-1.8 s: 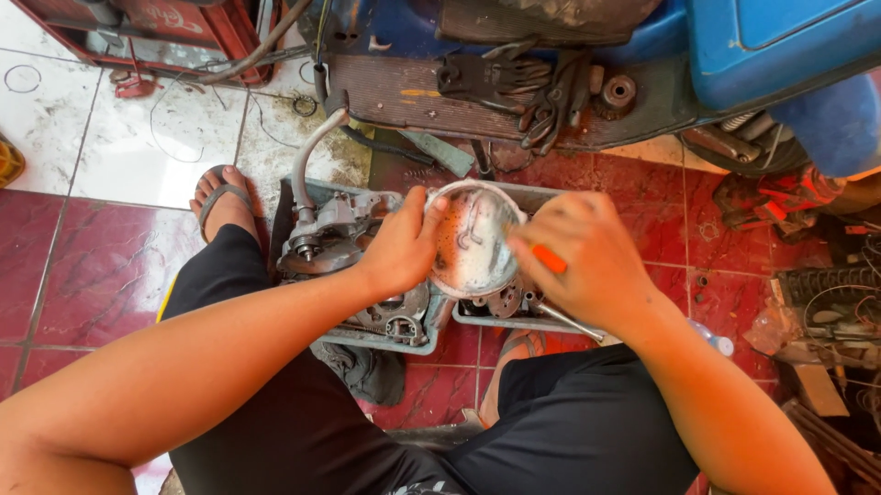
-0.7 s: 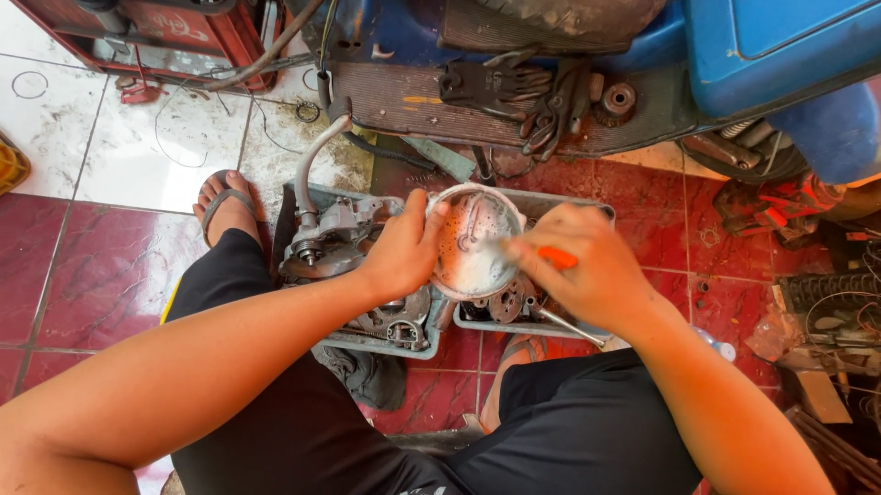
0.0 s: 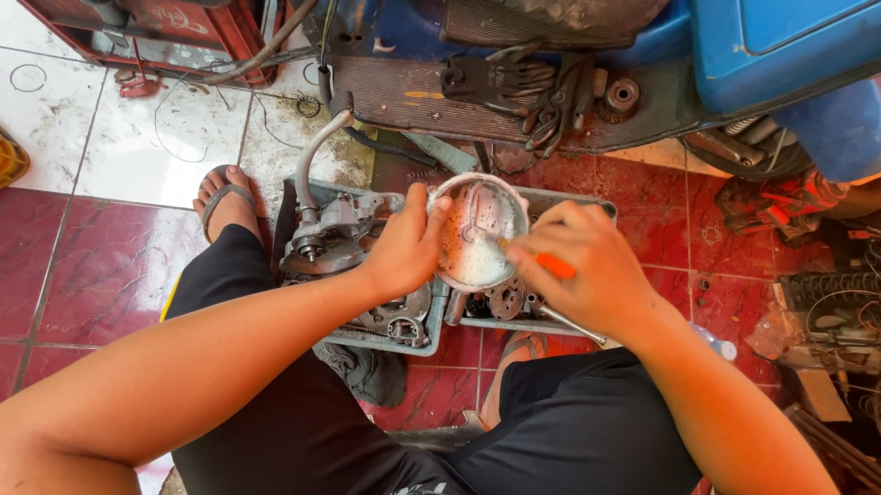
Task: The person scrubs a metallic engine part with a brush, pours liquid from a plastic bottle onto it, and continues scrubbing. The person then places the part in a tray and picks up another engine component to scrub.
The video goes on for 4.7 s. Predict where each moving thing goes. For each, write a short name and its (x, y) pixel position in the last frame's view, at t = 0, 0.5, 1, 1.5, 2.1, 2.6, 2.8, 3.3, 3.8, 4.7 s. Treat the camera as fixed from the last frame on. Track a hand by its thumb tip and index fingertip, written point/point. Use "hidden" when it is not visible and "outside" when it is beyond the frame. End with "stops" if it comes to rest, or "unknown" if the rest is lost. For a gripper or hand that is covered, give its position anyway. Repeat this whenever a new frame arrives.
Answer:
round silver metal engine cover: (479, 231) (480, 232) (479, 232) (486, 239) (484, 252) (482, 247) (487, 250) (482, 248) (484, 238) (481, 231)
paintbrush with yellow and orange handle: (527, 253) (524, 256) (518, 271) (515, 255) (529, 233) (500, 273) (535, 233) (510, 267) (517, 262) (521, 253)
left hand: (442, 198)/(435, 212) (441, 201)/(436, 217) (443, 198)/(437, 216) (454, 205)/(444, 224) (452, 213)/(444, 233) (439, 200)/(440, 208) (442, 201)/(436, 205) (454, 204)/(447, 211) (450, 203)/(444, 219) (446, 202)/(440, 215)
right hand: (513, 258)/(511, 254) (513, 260)/(507, 255) (500, 275)/(495, 272) (503, 254)/(501, 250) (514, 234)/(503, 222) (487, 280)/(468, 266) (525, 233)/(513, 208) (495, 273)/(476, 258) (504, 265)/(488, 251) (512, 256)/(510, 251)

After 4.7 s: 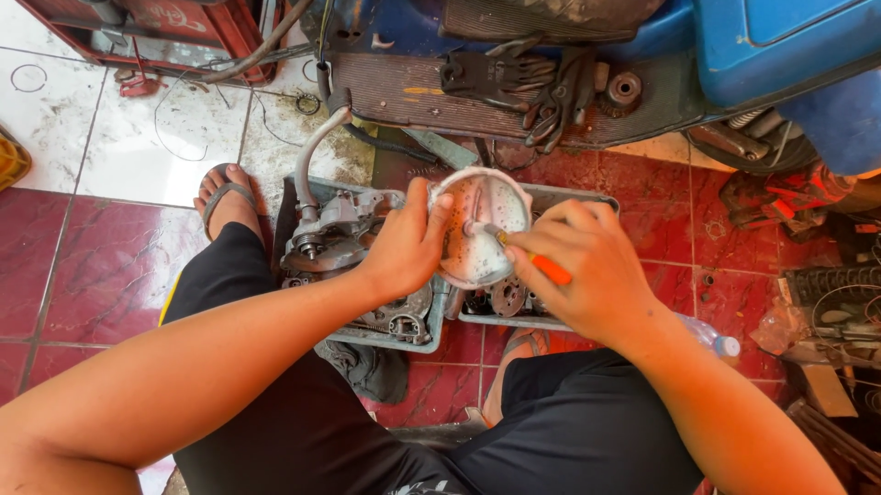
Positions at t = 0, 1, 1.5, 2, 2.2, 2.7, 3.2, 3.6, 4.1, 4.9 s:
round silver metal engine cover: (480, 227) (483, 231) (481, 236) (480, 235) (476, 236) (485, 242) (480, 245) (483, 255) stops
paintbrush with yellow and orange handle: (520, 249) (531, 249) (524, 264) (541, 226) (530, 248) (531, 242) (506, 274) (525, 244) (516, 283) (523, 254)
left hand: (445, 197)/(438, 210) (450, 204)/(439, 217) (448, 203)/(440, 218) (446, 199)/(437, 219) (448, 199)/(437, 216) (447, 195)/(432, 193) (454, 184)/(441, 186) (454, 200)/(440, 192) stops
right hand: (512, 251)/(509, 246) (516, 248)/(520, 249) (513, 262)/(510, 266) (525, 229)/(515, 216) (516, 244)/(514, 245) (518, 239)/(503, 221) (497, 284)/(476, 268) (511, 248)/(494, 227) (494, 284)/(486, 292) (504, 253)/(486, 240)

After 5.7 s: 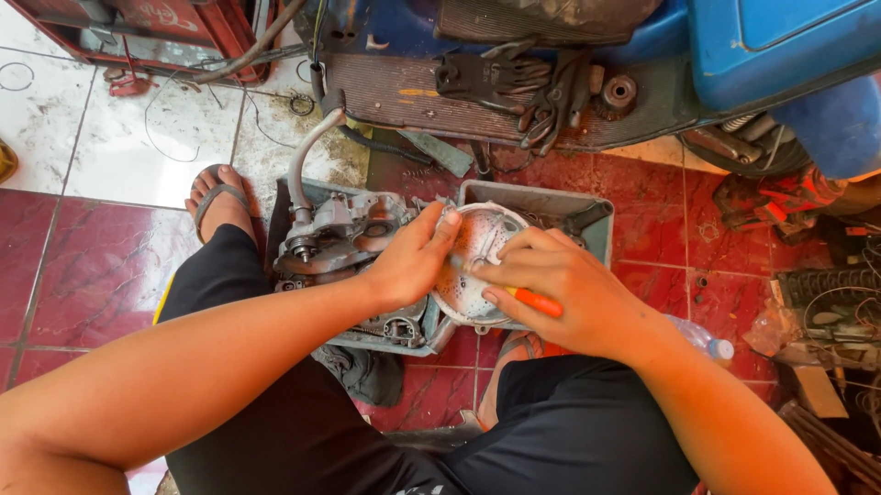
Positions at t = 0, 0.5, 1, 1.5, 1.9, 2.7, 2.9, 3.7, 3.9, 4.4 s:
round silver metal engine cover: (480, 264) (482, 260) (488, 246) (502, 254) (526, 259) (547, 238) (552, 233) (488, 234) (496, 251) (483, 242)
paintbrush with yellow and orange handle: (507, 287) (515, 269) (528, 227) (534, 222) (557, 223) (587, 210) (594, 207) (516, 248) (525, 324) (528, 290)
left hand: (461, 209)/(445, 206) (452, 205)/(443, 205) (438, 197)/(440, 197) (466, 201)/(455, 199) (503, 216)/(491, 220) (554, 59)/(507, 117) unknown
right hand: (489, 293)/(476, 280) (498, 271)/(486, 257) (532, 212)/(520, 159) (524, 200)/(511, 172) (534, 207)/(523, 188) (566, 196)/(553, 185) (585, 188)/(573, 176) (495, 248)/(490, 243) (497, 317)/(493, 307) (499, 266)/(509, 272)

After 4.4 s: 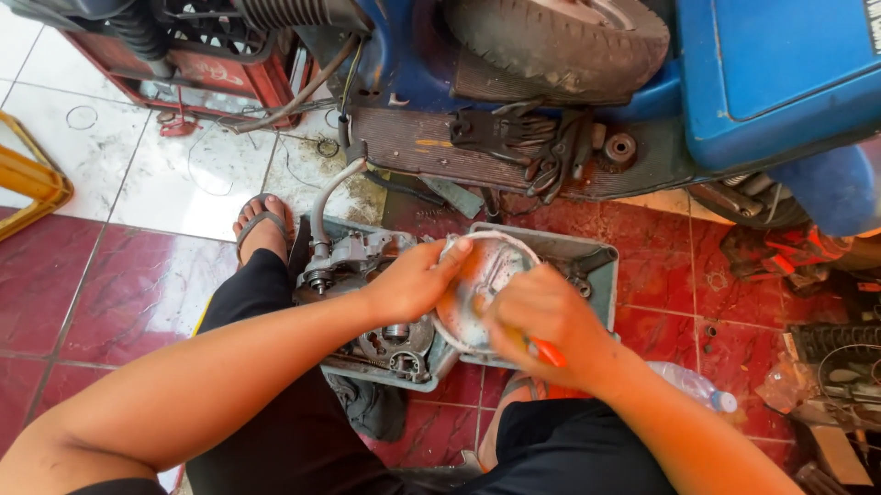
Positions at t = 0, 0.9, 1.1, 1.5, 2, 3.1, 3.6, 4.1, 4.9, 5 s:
round silver metal engine cover: (485, 286) (486, 241) (486, 241) (485, 218) (484, 232) (472, 235) (481, 234) (480, 237) (498, 246) (498, 245)
paintbrush with yellow and orange handle: (522, 334) (547, 270) (530, 284) (525, 276) (511, 258) (510, 269) (534, 255) (522, 266) (530, 260) (518, 270)
left hand: (466, 241)/(459, 276) (467, 212)/(453, 226) (459, 212)/(452, 214) (445, 213)/(445, 191) (456, 218)/(455, 221) (439, 229)/(440, 220) (449, 231)/(450, 218) (456, 222)/(449, 222) (476, 211)/(475, 233) (466, 208)/(469, 229)
right hand: (496, 310)/(505, 317) (518, 270)/(526, 282) (510, 281)/(520, 294) (511, 260)/(520, 271) (495, 259)/(498, 270) (495, 258)/(498, 262) (512, 250)/(516, 249) (505, 263)/(506, 261) (512, 248)/(509, 258) (498, 259)/(499, 266)

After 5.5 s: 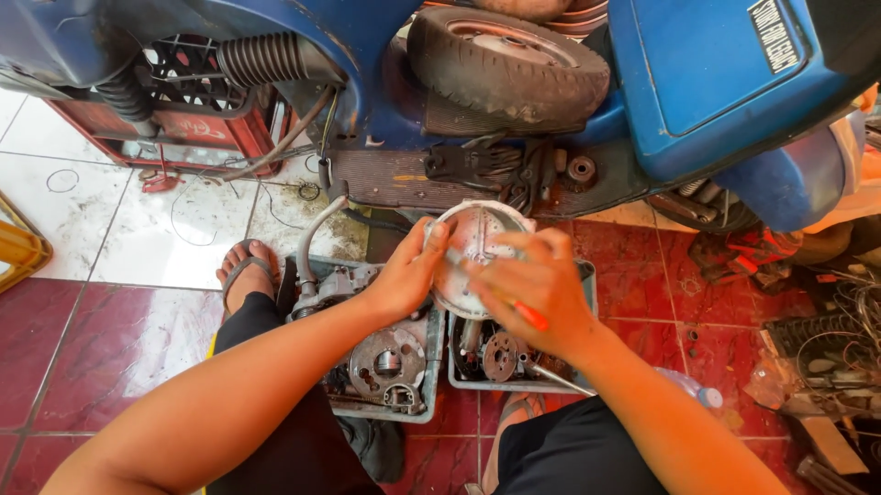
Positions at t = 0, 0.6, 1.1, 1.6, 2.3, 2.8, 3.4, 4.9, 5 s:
round silver metal engine cover: (480, 257) (451, 249) (479, 225) (449, 249) (435, 260) (393, 364) (383, 376) stops
paintbrush with yellow and orange handle: (498, 289) (525, 221) (536, 217) (482, 268) (538, 282) (541, 338) hidden (601, 307) (599, 304)
left hand: (441, 228)/(452, 248) (443, 207)/(440, 215) (467, 212)/(425, 213) (433, 220)/(456, 232) (440, 244)/(436, 256) (421, 368)/(408, 359) (439, 373)/(409, 363) (508, 369)/(515, 356) (501, 363)/(512, 349)
right hand: (479, 278)/(478, 273) (515, 231)/(515, 224) (515, 233)/(525, 218) (448, 297)/(463, 289) (527, 286)/(514, 281) (536, 351)/(540, 343) unknown

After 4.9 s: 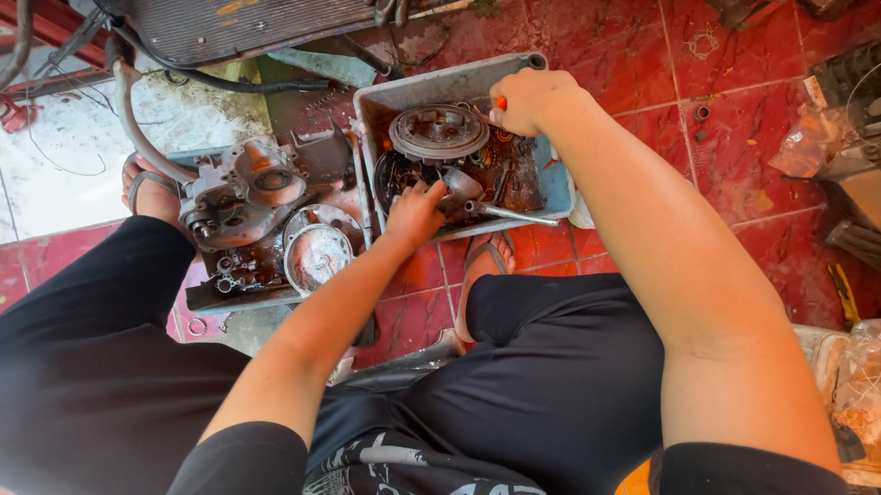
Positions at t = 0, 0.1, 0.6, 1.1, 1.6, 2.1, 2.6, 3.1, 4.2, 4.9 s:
paintbrush with yellow and orange handle: (501, 103) (497, 100) (430, 89) (176, 47) outside outside (104, 124) (98, 170) (135, 157) (158, 128)
round stator plate with copper coils: (429, 206) (420, 205) (323, 205) (219, 143) (201, 84) (242, 161) (167, 155) (173, 148) (215, 151) (229, 158)
left hand: (431, 215)/(434, 198) (418, 210)/(425, 191) (311, 211)/(323, 198) (132, 155)/(163, 191) outside (102, 163)/(132, 104) outside/(37, 51) (33, 162)/(56, 77) (82, 161)/(104, 74) (94, 164)/(145, 60)
right hand: (492, 111)/(496, 101) (490, 108)/(493, 98) (411, 100)/(430, 111) (131, 51)/(190, 62) outside outside (62, 99)/(88, 118) (71, 146)/(101, 184) (110, 140)/(137, 170) (120, 105)/(148, 136)

